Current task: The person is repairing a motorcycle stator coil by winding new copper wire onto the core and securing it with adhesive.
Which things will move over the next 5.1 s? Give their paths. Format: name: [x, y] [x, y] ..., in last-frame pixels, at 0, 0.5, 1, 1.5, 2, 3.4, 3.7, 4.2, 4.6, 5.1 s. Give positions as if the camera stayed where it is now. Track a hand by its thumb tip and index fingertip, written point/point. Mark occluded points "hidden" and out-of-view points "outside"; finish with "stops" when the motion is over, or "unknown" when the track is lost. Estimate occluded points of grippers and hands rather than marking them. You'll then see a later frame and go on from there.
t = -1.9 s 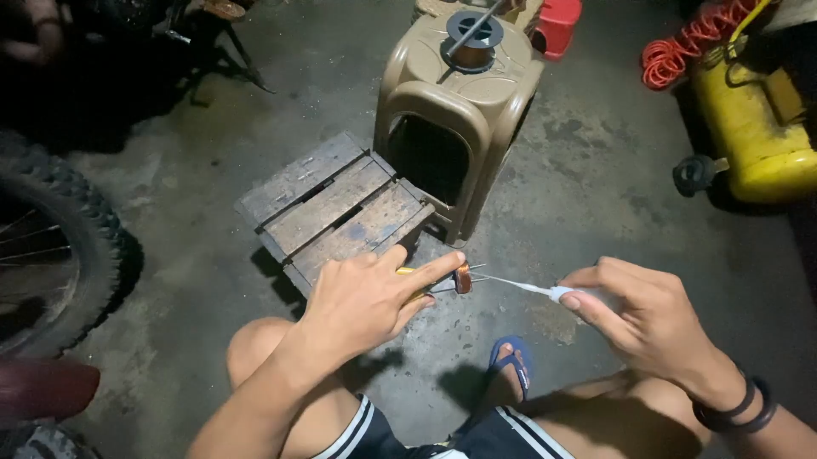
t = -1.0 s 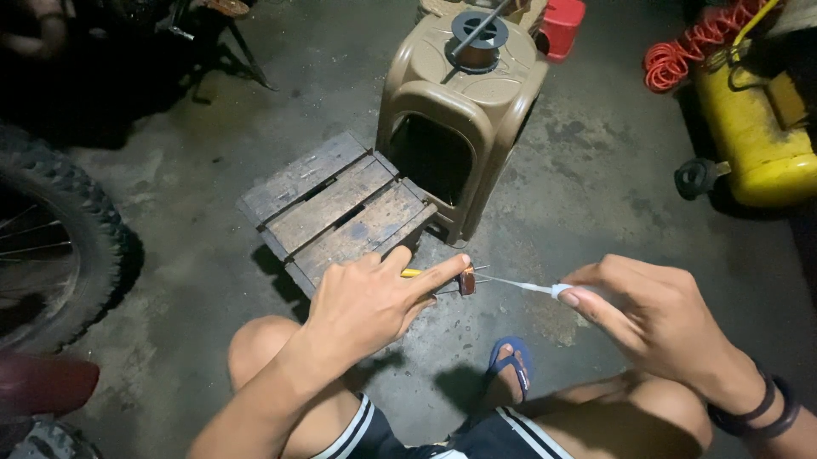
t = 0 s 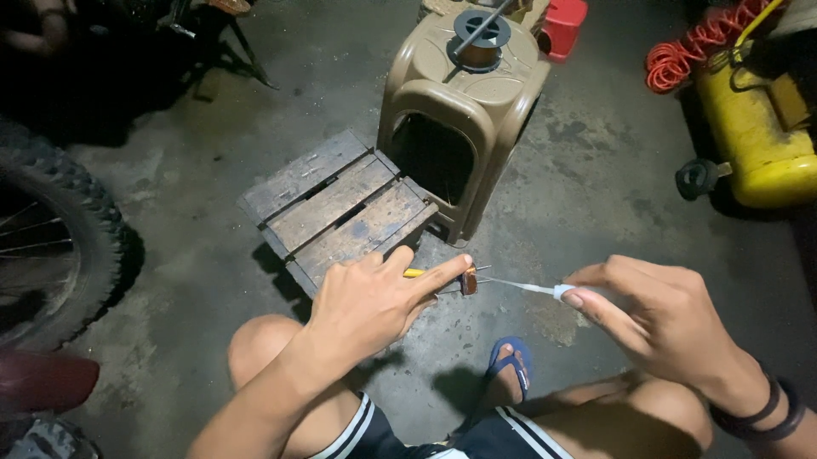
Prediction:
small white glue bottle: [571, 295] [570, 296] [569, 295] [573, 296] [574, 296] [572, 310] stops
left hand: [434, 293]/[464, 258] [431, 292]/[465, 258] [432, 291]/[465, 258] [428, 288]/[466, 258] [424, 287]/[466, 258] stops
right hand: [572, 299]/[567, 289] [571, 301]/[567, 291] [571, 299]/[566, 290] [575, 300]/[570, 290] [577, 300]/[573, 292] [576, 313]/[573, 303] [576, 317]/[572, 306] [577, 308]/[575, 300] [577, 309]/[575, 300] [568, 313]/[568, 302]

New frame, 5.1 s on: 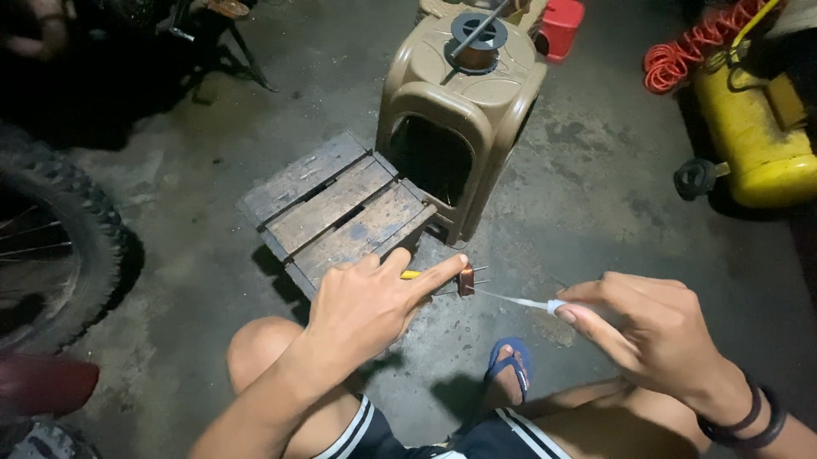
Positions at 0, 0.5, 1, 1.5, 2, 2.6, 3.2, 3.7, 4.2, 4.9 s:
small white glue bottle: [564, 309] [571, 308] [565, 316] [611, 290] [506, 338] hidden hidden hidden [332, 256] [332, 256]
yellow-handled pliers: [425, 284] [425, 285] [425, 284] [419, 288] [408, 259] [405, 256] [410, 261] [420, 279] [427, 290] [440, 292]
copper-wound stator coil: [466, 280] [465, 281] [465, 281] [462, 276] [440, 246] [438, 243] [442, 250] [456, 268] [464, 282] [478, 289]
left hand: [420, 284]/[461, 255] [418, 283]/[460, 256] [421, 285]/[459, 255] [421, 301]/[455, 252] [415, 278]/[433, 222] [408, 273]/[430, 216] [413, 278]/[435, 223] [416, 293]/[450, 241] [422, 302]/[461, 254] [438, 307]/[429, 277]
right hand: [566, 313]/[566, 303] [572, 310]/[572, 301] [566, 320]/[569, 312] [626, 282]/[601, 275] [496, 346]/[494, 330] [382, 304]/[389, 295] [406, 281]/[414, 273] [477, 234]/[458, 212] [466, 244]/[460, 250] [475, 252]/[464, 255]

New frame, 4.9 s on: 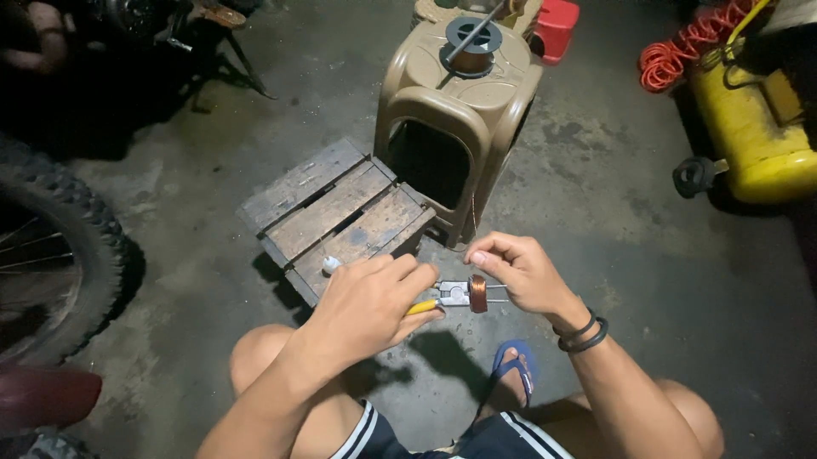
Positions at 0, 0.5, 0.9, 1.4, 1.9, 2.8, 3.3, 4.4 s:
yellow-handled pliers: [439, 297] [444, 294] [435, 285] [423, 263] [426, 256] [426, 264] [433, 283] [444, 313]
copper-wound stator coil: [477, 293] [481, 292] [474, 277] [461, 250] [457, 245] [457, 256] [461, 276] [474, 310]
thin copper wire strand: [468, 255] [474, 254] [484, 272] [468, 281] [473, 298] [492, 320] [487, 290] [472, 267]
left hand: [438, 312]/[428, 282] [446, 306]/[440, 276] [442, 301]/[433, 267] [428, 274]/[427, 254] [422, 267]/[426, 253] [422, 275]/[415, 268] [430, 295]/[414, 288] [441, 327]/[425, 313]
right hand: [473, 255]/[463, 259] [479, 251]/[469, 253] [477, 270]/[467, 277] [474, 281]/[465, 285] [481, 299]/[471, 303] [504, 321]/[509, 330] [512, 293]/[498, 292] [487, 265]/[486, 269]

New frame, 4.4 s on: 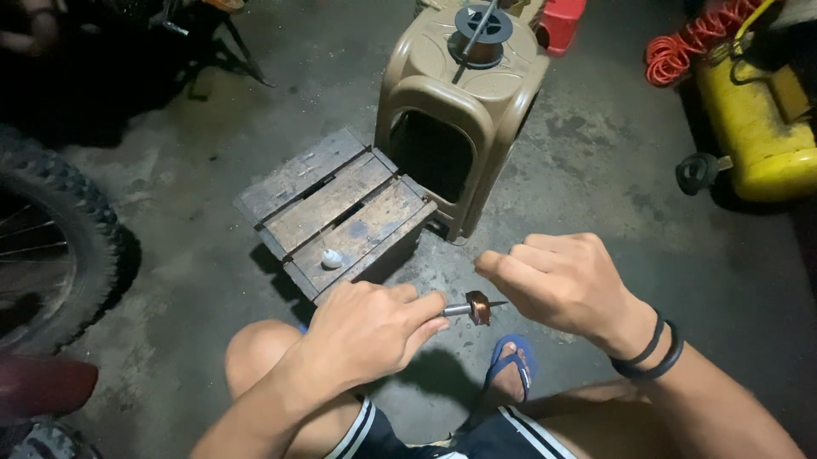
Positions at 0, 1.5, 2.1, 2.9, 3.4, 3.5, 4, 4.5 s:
yellow-handled pliers: [447, 310] [433, 281] [441, 293] [450, 300] [452, 316] [453, 317] [458, 331] [456, 321]
copper-wound stator coil: [477, 307] [473, 273] [477, 282] [480, 296] [483, 318] [485, 321] [493, 336] [495, 321]
thin metal rod: [483, 23] [490, 20] [496, 22] [502, 22] [502, 22] [502, 22] [499, 22] [494, 19]
thin copper wire strand: [477, 264] [473, 299] [488, 315] [498, 310] [498, 308] [500, 304] [502, 292] [487, 296]
left hand: [443, 324]/[427, 309] [426, 305]/[428, 273] [438, 321]/[441, 278] [442, 313]/[442, 275] [430, 306]/[444, 289] [432, 305]/[443, 291] [439, 313]/[448, 306] [457, 327]/[455, 289]
right hand: [493, 262]/[491, 266] [479, 300]/[472, 308] [496, 323]/[495, 323] [507, 310]/[520, 325] [506, 311]/[508, 310] [507, 308]/[512, 309] [508, 294]/[505, 292] [494, 295]/[483, 303]

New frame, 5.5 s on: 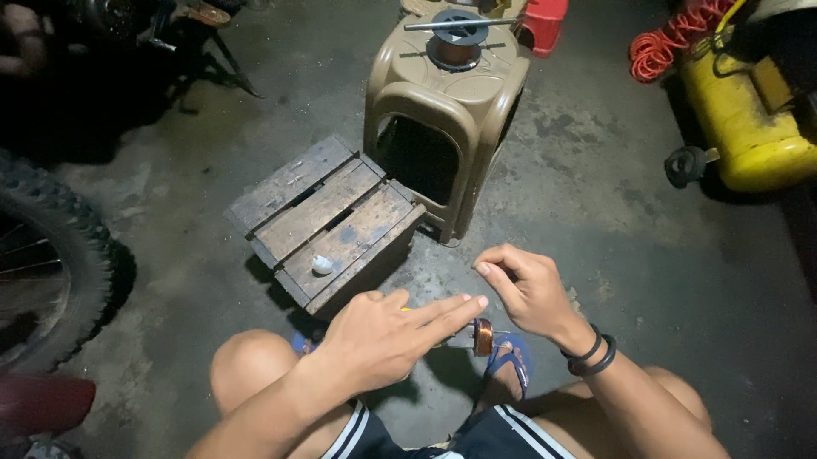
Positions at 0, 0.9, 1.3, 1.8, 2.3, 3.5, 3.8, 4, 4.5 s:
yellow-handled pliers: [451, 337] [453, 338] [456, 343] [448, 314] [434, 290] [431, 308] [440, 315] [445, 332] [431, 313]
copper-wound stator coil: [483, 337] [485, 339] [486, 344] [483, 312] [469, 283] [468, 302] [476, 312] [484, 330] [467, 308]
thin copper wire strand: [477, 265] [492, 264] [485, 268] [488, 297] [476, 327] [477, 341] [491, 327] [482, 280] [485, 347]
left hand: [413, 330]/[479, 303] [427, 329]/[464, 297] [431, 330]/[452, 317] [437, 306]/[439, 293] [423, 308]/[422, 274] [418, 315]/[415, 288] [426, 320]/[425, 296] [435, 339]/[434, 312] [421, 321]/[418, 294]
right hand: [483, 267]/[479, 271] [498, 263]/[494, 267] [491, 269]/[488, 272] [491, 302]/[474, 305] [482, 333]/[480, 333] [492, 347]/[487, 347] [506, 424]/[509, 338] [488, 284]/[486, 285] [494, 355]/[505, 359]

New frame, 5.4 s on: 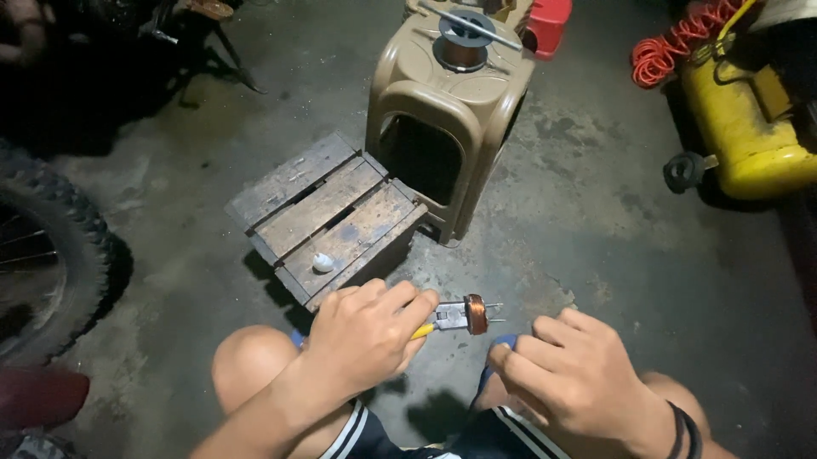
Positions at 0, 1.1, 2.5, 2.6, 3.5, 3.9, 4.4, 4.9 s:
yellow-handled pliers: [439, 317] [459, 359] [430, 303] [428, 301] [414, 302] [415, 291] [435, 326] [430, 319]
copper-wound stator coil: [476, 314] [501, 367] [467, 298] [465, 295] [456, 292] [454, 280] [474, 322] [472, 312]
thin copper wire strand: [492, 354] [501, 265] [501, 396] [496, 399] [491, 374] [492, 393] [491, 296] [487, 313]
left hand: [427, 326]/[428, 295] [452, 341]/[460, 327] [417, 308]/[419, 280] [414, 306]/[414, 279] [405, 311]/[422, 284] [408, 306]/[414, 273] [425, 337]/[431, 306] [420, 326]/[425, 301]
right hand: [496, 371]/[505, 363] [503, 264]/[502, 272] [506, 391]/[550, 424] [507, 405]/[521, 408] [488, 385]/[511, 388] [504, 404]/[522, 412] [503, 297]/[508, 301] [486, 316]/[500, 332]

